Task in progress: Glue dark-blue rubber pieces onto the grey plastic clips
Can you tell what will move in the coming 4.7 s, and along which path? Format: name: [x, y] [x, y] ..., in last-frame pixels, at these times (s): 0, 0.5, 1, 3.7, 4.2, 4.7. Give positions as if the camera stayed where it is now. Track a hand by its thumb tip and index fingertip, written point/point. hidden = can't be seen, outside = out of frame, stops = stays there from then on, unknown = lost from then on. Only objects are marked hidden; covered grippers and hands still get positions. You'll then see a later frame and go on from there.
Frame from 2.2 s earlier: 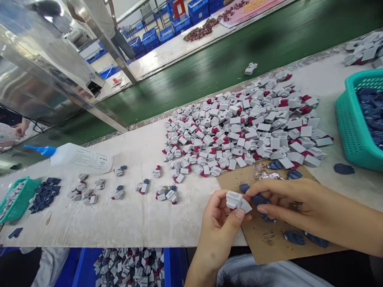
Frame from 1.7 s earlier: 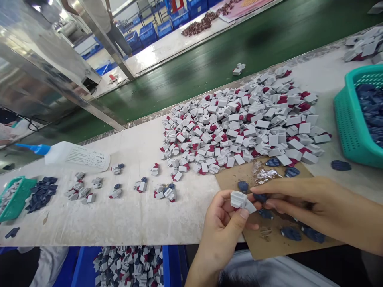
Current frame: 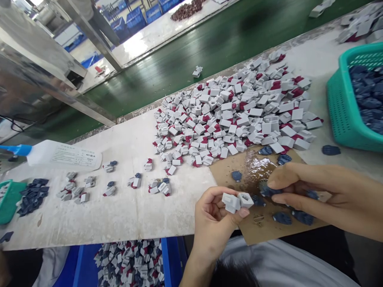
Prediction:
grey plastic clip: [237, 202] [247, 210] [239, 208] hidden [171, 183] [171, 183]
dark-blue rubber piece: [269, 190] [262, 201] [254, 205] hidden [175, 177] [175, 177]
grey plastic clip: hidden hidden hidden [177, 174] [231, 198] [231, 201]
left hand: [252, 209]/[237, 196] [258, 214]/[251, 200] [250, 213]/[244, 202] [184, 176]/[178, 174] [247, 204]/[227, 187] [247, 208]/[232, 196]
right hand: [269, 194]/[273, 195] [266, 207]/[273, 212] [250, 210]/[259, 212] outside unknown

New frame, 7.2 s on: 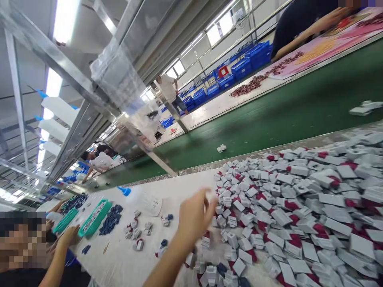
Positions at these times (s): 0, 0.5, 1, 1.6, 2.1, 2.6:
grey plastic clip: hidden [213, 144] outside outside hidden hidden
left hand: [216, 199]/[212, 191] [222, 145]/[218, 144] outside/[294, 284] outside unknown

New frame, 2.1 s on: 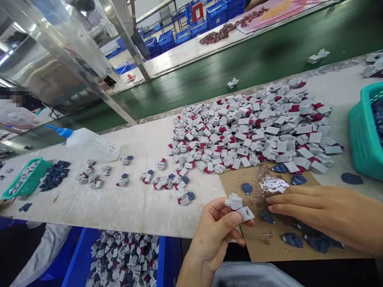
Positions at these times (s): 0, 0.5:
grey plastic clip: [239, 207] [263, 221]
left hand: [245, 215]/[243, 203] [279, 238]/[258, 213]
right hand: [300, 209]/[267, 210] [315, 233]/[298, 220]

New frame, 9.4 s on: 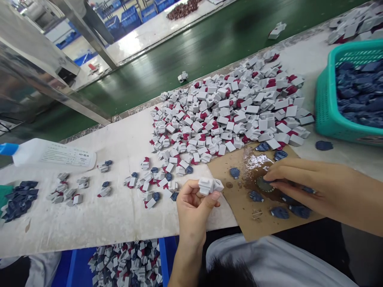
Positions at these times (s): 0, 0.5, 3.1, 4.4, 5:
grey plastic clip: [210, 186] [228, 197] hidden hidden hidden
dark-blue rubber piece: [272, 179] [265, 184] hidden hidden hidden
grey plastic clip: hidden hidden [220, 198] [238, 204] [247, 213]
dark-blue rubber piece: hidden hidden [273, 175] hidden [268, 204]
left hand: [220, 189]/[209, 187] [243, 202]/[224, 196] [228, 188]/[214, 189] [253, 215]/[234, 196] [270, 228]/[242, 204]

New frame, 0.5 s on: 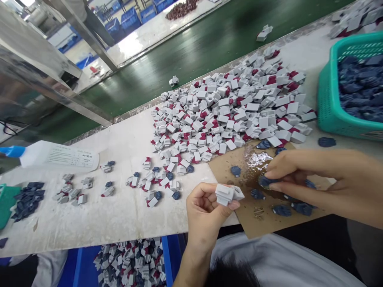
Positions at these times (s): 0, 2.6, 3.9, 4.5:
grey plastic clip: hidden [220, 196] [238, 202] [248, 210]
dark-blue rubber piece: hidden [274, 173] hidden [268, 201]
left hand: [243, 200]/[225, 194] [229, 186]/[215, 188] [254, 213]/[235, 194] [270, 226]/[243, 202]
right hand: [271, 183]/[270, 180] [275, 176]/[257, 171] [273, 180]/[276, 192] [277, 203]/[272, 204]

